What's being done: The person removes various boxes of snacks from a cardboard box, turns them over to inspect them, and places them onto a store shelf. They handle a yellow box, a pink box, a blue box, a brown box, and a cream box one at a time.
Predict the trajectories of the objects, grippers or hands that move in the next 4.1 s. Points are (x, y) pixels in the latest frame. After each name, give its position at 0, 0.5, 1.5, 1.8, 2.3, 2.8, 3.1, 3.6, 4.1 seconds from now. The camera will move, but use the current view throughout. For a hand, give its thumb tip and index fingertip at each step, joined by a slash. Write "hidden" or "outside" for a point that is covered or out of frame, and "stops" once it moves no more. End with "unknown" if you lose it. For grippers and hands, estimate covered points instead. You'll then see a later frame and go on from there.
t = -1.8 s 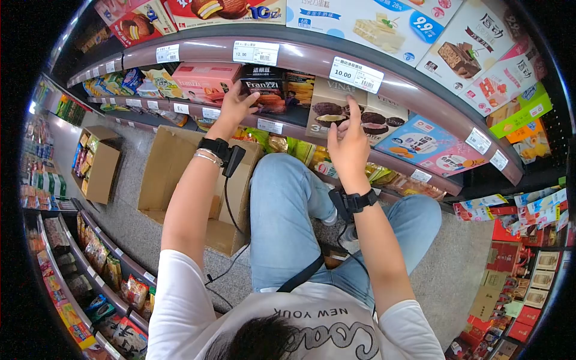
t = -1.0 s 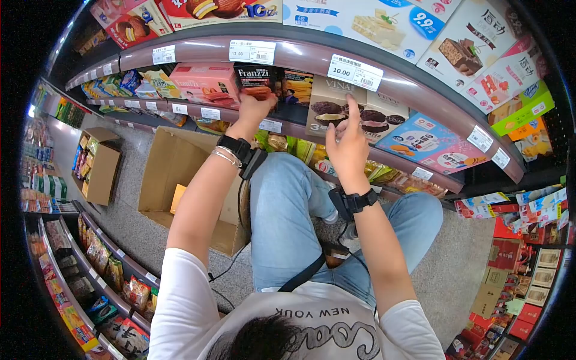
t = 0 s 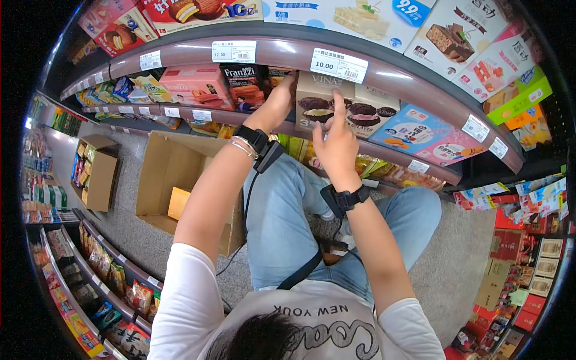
left hand: (293, 71)/(311, 74) (290, 80)/(303, 87) (312, 111)/(302, 84) (313, 109)/(306, 85) (313, 105)/(304, 88) (312, 105)/(304, 88) (311, 103)/(304, 84) (312, 103)/(302, 82) (310, 103)/(298, 79)
right hand: (320, 125)/(340, 93) (320, 124)/(341, 92) (317, 118)/(338, 87) (316, 116)/(339, 84) (317, 116)/(338, 83) (316, 115)/(337, 83) (316, 114)/(337, 81) (315, 110)/(337, 80) (312, 111)/(332, 80)

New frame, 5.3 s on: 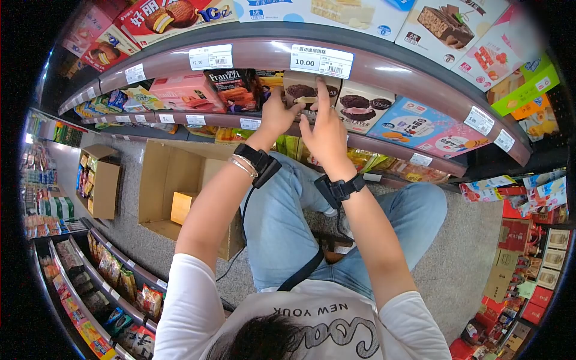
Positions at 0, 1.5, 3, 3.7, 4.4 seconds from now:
yellow-orange Ameria cake box: (183, 207) (183, 207) (190, 197) (158, 194) (231, 244)
left hand: (301, 105)/(286, 92) (177, 187)/(177, 191) (195, 199)/(175, 198) (158, 201)/(132, 166) (226, 234)/(153, 146)
right hand: (305, 118)/(322, 82) (191, 190)/(194, 183) (206, 189)/(209, 185) (194, 194)/(190, 160) (279, 225)/(290, 150)

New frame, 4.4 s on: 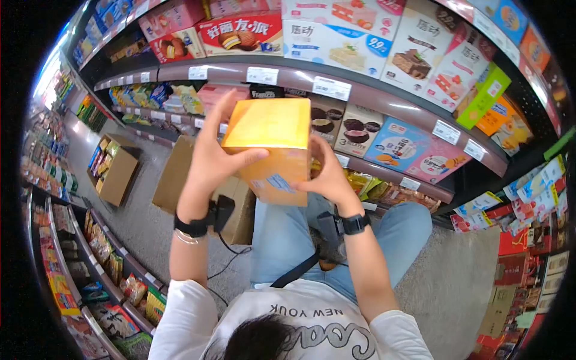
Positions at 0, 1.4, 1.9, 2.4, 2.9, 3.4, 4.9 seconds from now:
yellow-orange Ameria cake box: (272, 148) (483, 215) (483, 195) (485, 191) (486, 193) (488, 198) (486, 188)
left hand: (266, 153)/(238, 97) (465, 224)/(470, 182) (470, 200)/(470, 167) (476, 189)/(476, 169) (471, 193)/(472, 169) (470, 209)/(475, 183) (475, 199)/(477, 176)
right hand: (291, 185)/(306, 137) (465, 236)/(471, 219) (470, 210)/(479, 197) (474, 199)/(484, 187) (474, 202)/(487, 191) (470, 218)/(485, 211) (475, 201)/(485, 198)

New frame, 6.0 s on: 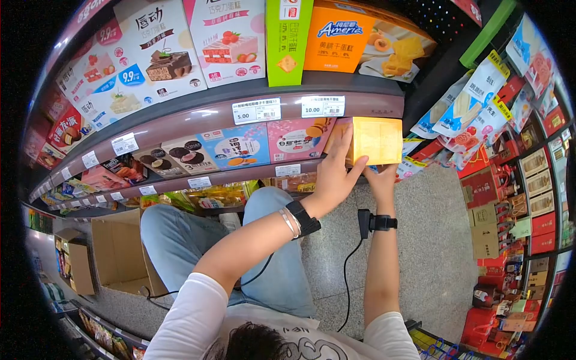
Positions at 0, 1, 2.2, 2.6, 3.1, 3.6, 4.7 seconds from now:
left hand: (364, 158)/(346, 123) (365, 167)/(353, 124) (366, 175)/(345, 137) (362, 170)/(340, 132) (361, 154)/(344, 116) (351, 148)/(343, 120) (332, 155)/(336, 164)
right hand: (361, 162)/(384, 145) (390, 156)/(391, 146) (378, 171)/(394, 158) (361, 172)/(388, 152) (362, 159)/(387, 139) (364, 153)/(386, 134) (366, 158)/(389, 137)

